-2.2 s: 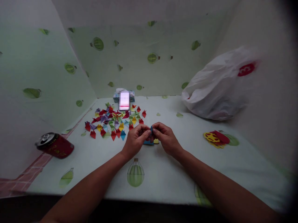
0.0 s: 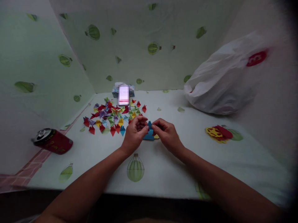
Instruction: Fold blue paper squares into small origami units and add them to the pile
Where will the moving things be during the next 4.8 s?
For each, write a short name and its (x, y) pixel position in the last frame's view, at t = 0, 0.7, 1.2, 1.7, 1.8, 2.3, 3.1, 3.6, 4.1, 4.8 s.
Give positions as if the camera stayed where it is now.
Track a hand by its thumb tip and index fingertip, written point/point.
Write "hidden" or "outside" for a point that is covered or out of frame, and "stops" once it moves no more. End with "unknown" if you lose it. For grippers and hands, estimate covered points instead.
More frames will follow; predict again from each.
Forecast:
left hand: (149, 127)/(146, 120) (149, 124)/(147, 123) (149, 122)/(147, 125) (148, 123)/(148, 126) (148, 123)/(148, 127) (148, 123)/(148, 126) (149, 125)/(147, 127) (150, 126)/(146, 129) (151, 126)/(147, 124) (152, 126)/(149, 126)

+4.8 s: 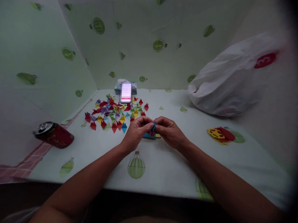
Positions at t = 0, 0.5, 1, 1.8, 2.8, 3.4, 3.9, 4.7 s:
left hand: (155, 124)/(153, 124) (154, 122)/(151, 121) (155, 124)/(152, 123) (153, 124)/(153, 124) (152, 125)/(153, 127) (152, 125)/(154, 127) (154, 125)/(150, 126) (155, 128)/(152, 132)

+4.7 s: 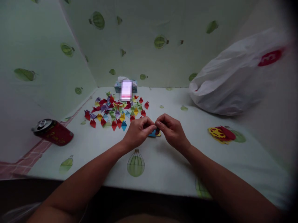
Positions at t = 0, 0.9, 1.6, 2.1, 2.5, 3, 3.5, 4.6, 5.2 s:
left hand: (155, 126)/(152, 130) (152, 121)/(153, 122) (153, 121)/(154, 122) (152, 121)/(152, 124) (152, 123)/(152, 124) (153, 122)/(152, 124) (149, 118)/(149, 118) (155, 124)/(153, 121) (153, 121)/(149, 118)
right hand: (154, 122)/(157, 127) (155, 123)/(156, 121) (154, 123)/(155, 123) (153, 124)/(155, 124) (154, 124)/(154, 125) (155, 124)/(155, 126) (154, 122)/(156, 123) stops

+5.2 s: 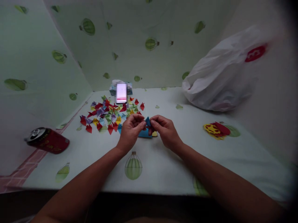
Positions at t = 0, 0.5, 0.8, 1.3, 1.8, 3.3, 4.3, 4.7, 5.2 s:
left hand: (147, 122)/(143, 120) (148, 123)/(144, 121) (148, 124)/(148, 120) (148, 123)/(145, 122) (148, 125)/(145, 120) (147, 124)/(145, 121) (146, 122)/(147, 122) stops

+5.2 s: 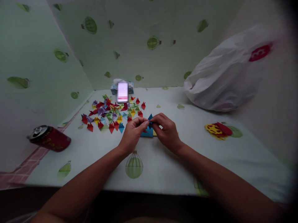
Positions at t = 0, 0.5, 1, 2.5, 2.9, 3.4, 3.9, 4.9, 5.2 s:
small blue origami unit: (150, 121) (149, 122) (149, 121) (147, 123) (156, 112) (149, 108) (147, 112) stops
left hand: (149, 122)/(149, 122) (146, 120)/(146, 121) (150, 124)/(148, 120) (149, 125)/(146, 123) (147, 124)/(147, 123) (155, 133)/(158, 135) (156, 134)/(158, 136) stops
right hand: (154, 123)/(150, 126) (152, 124)/(150, 125) (150, 123)/(150, 124) (151, 126)/(151, 126) (158, 113)/(160, 113) (152, 107)/(151, 107) (147, 110)/(149, 107) (143, 107)/(144, 106) (141, 106)/(142, 105)

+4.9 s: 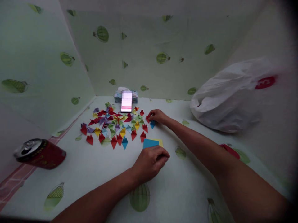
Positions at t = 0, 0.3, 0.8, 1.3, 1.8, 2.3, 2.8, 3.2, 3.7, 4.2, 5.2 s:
blue paper square: (150, 144) (150, 144) (150, 144) (150, 144) (150, 144) (155, 153) (156, 153) (156, 153) (162, 153) (164, 151) (166, 151)
left hand: (167, 157)/(170, 160) (167, 158)/(170, 161) (167, 159)/(170, 161) (166, 158)/(169, 160) (189, 205)/(187, 207) (158, 155)/(158, 151) (158, 163)/(157, 154) (156, 157)/(156, 156) (163, 151)/(163, 150) (166, 149)/(160, 147) (158, 149)/(162, 150)
right hand: (147, 119)/(148, 118) (145, 118)/(146, 116) (144, 118)/(146, 117) (181, 129)/(178, 126) (186, 163)/(177, 150) (158, 159)/(153, 145) (163, 160)/(157, 153) (164, 162)/(157, 153) (172, 151)/(168, 154) (174, 151)/(176, 154) (180, 154)/(177, 154)

